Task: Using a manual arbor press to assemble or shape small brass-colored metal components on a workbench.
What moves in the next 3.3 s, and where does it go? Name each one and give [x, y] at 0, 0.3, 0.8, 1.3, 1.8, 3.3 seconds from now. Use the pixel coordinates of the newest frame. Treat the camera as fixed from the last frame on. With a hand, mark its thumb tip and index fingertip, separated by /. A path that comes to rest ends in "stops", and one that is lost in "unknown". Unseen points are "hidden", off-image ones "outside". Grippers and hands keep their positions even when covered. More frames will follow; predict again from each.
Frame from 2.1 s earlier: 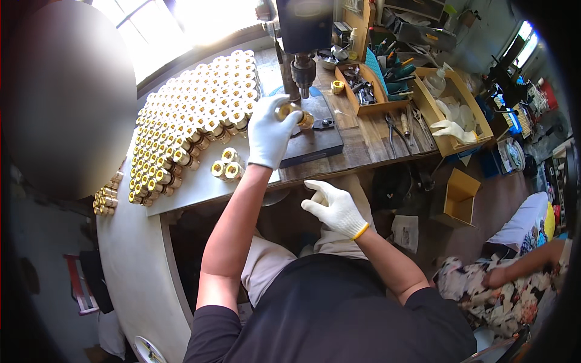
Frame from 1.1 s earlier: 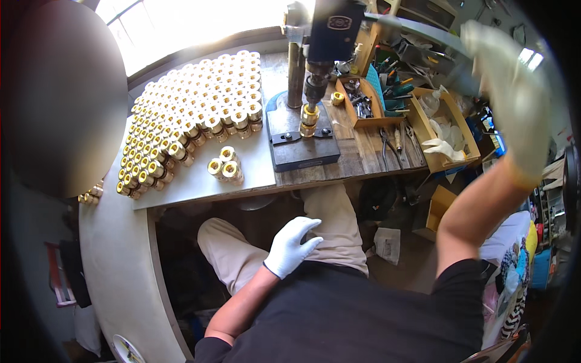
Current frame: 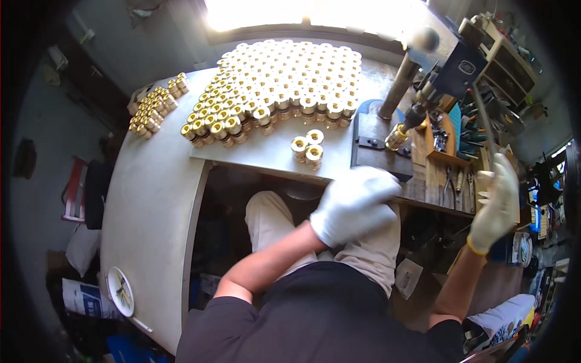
metal press lever with red knob: [484, 118] [520, 66] [516, 43] [516, 43] [516, 43] [515, 77]
brass fitting: [397, 137] [397, 137] [397, 134] [373, 147] [326, 149] [326, 149]
brass fitting: [263, 120] [262, 117] [257, 127] [265, 137] [297, 129] [394, 135]
left hand: [388, 213]/[394, 188] [270, 121]/[251, 105] [258, 130]/[251, 117] [257, 147]/[247, 138] [286, 144]/[276, 126] [359, 243]/[363, 224]

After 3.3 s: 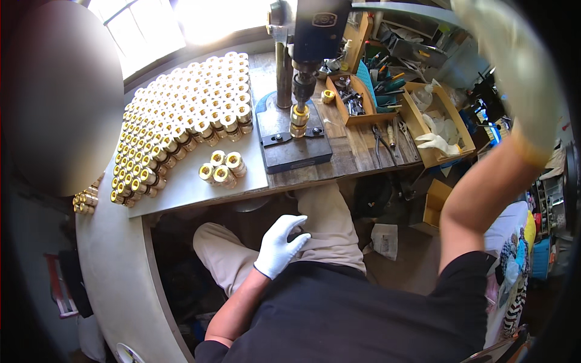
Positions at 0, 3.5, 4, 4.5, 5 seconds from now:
metal press lever with red knob: [413, 10] hidden hidden outside outside
left hand: [308, 238]/[304, 218] [121, 165]/[118, 156] [118, 161]/[118, 158] [95, 205]/[96, 197] [149, 190]/[140, 184]

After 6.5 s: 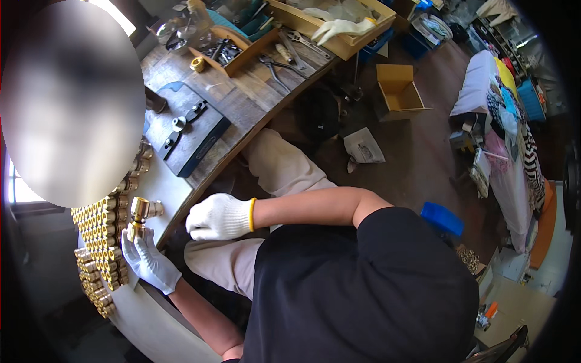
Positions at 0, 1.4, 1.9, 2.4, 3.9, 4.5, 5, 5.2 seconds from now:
brass fitting: [138, 219] [160, 122] [159, 127] [159, 127] [159, 127] [164, 119] [150, 180] [149, 191]
brass fitting: [119, 253] [119, 253] [119, 253] [119, 253] [119, 241] [131, 256] [134, 246] [129, 241]
left hand: [135, 240]/[124, 231] [163, 113]/[155, 107] [169, 143]/[137, 129] [246, 204]/[232, 188] [123, 232]/[111, 242] [137, 259]/[126, 262] [143, 256]/[133, 255] [140, 250]/[128, 248]
right hand: [195, 238]/[194, 231] [232, 220]/[229, 214] [212, 140]/[206, 133] unknown

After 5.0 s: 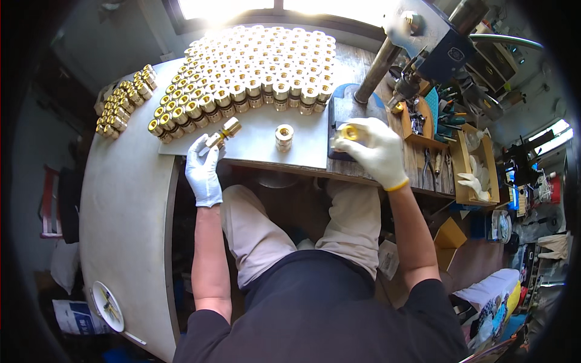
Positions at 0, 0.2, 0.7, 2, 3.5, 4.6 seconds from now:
metal press lever with red knob: [508, 39] [508, 39] hidden [488, 83] hidden hidden
brass fitting: [346, 135] [310, 132] hidden [302, 128] stops
brass fitting: [222, 134] [241, 129] [327, 126] [379, 120] [379, 120] [388, 130]
brass fitting: [159, 131] [159, 131] [159, 131] [159, 131] hidden [153, 143]
left hand: [213, 148]/[204, 136] [230, 144]/[221, 129] [313, 134]/[307, 115] [342, 230]/[343, 213] [163, 128]/[155, 115] [146, 153]/[143, 145]
right hand: [343, 141]/[350, 127] [306, 139]/[310, 125] [323, 194]/[326, 172] [522, 122]/[517, 108] unknown

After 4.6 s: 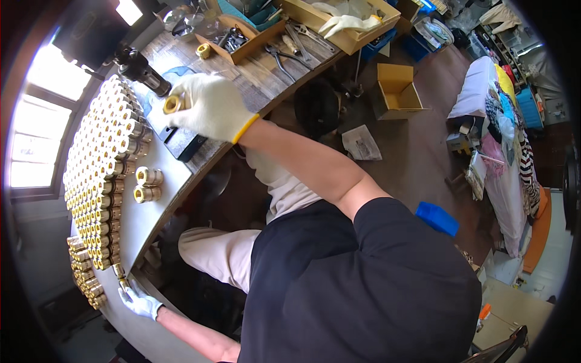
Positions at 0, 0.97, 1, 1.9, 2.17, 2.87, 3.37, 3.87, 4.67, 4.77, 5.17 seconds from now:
metal press lever with red knob: hidden hidden hidden hidden hidden outside [184, 10] hidden hidden hidden hidden
brass fitting: [175, 104] [152, 193] stops
brass fitting: [122, 277] [129, 235] [128, 233] [172, 99] [169, 105] [169, 105] [169, 105] [169, 105] [172, 97] [170, 107] [161, 168]
left hand: [124, 289]/[119, 287] [135, 253]/[122, 250] [134, 250]/[121, 247] [179, 97]/[161, 85] [207, 144]/[174, 127] [277, 170]/[262, 145] [338, 72]/[311, 22] [230, 226]/[210, 213] [233, 238]/[217, 228] [233, 239]/[218, 229] [228, 231]/[211, 219]
right hand: [169, 124]/[175, 104] [163, 196]/[162, 180] [165, 195]/[164, 178] [226, 138]/[222, 125] [232, 65]/[223, 46] [243, 29]/[239, 7] [229, 28]/[220, 6] unknown

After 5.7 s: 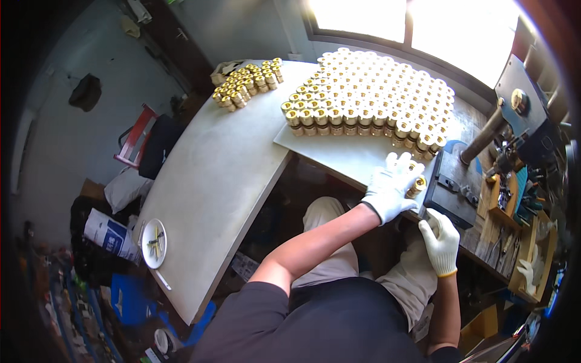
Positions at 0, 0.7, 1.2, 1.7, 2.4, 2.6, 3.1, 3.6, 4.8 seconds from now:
brass fitting: [294, 123] [294, 123] [294, 123] [294, 123] [294, 123] [293, 121] [286, 137] [424, 176] [464, 178]
bunch of brass fittings: [411, 180] [311, 171] [256, 92] [251, 97] [249, 94] [249, 94] [249, 94] hidden hidden
left hand: [415, 204]/[419, 167] [327, 189]/[320, 173] [266, 97]/[257, 94] [268, 113]/[257, 99] [284, 111]/[280, 105] [296, 121]/[290, 114] [276, 138]/[270, 129] [410, 177]/[407, 161] [386, 265]/[392, 255]
right hand: [423, 223]/[431, 211] [448, 229]/[450, 224] [450, 231]/[451, 231] [452, 233]/[452, 234] [448, 226]/[450, 226] [446, 224]/[448, 224] [444, 223]/[446, 222] [441, 222]/[442, 222] unknown

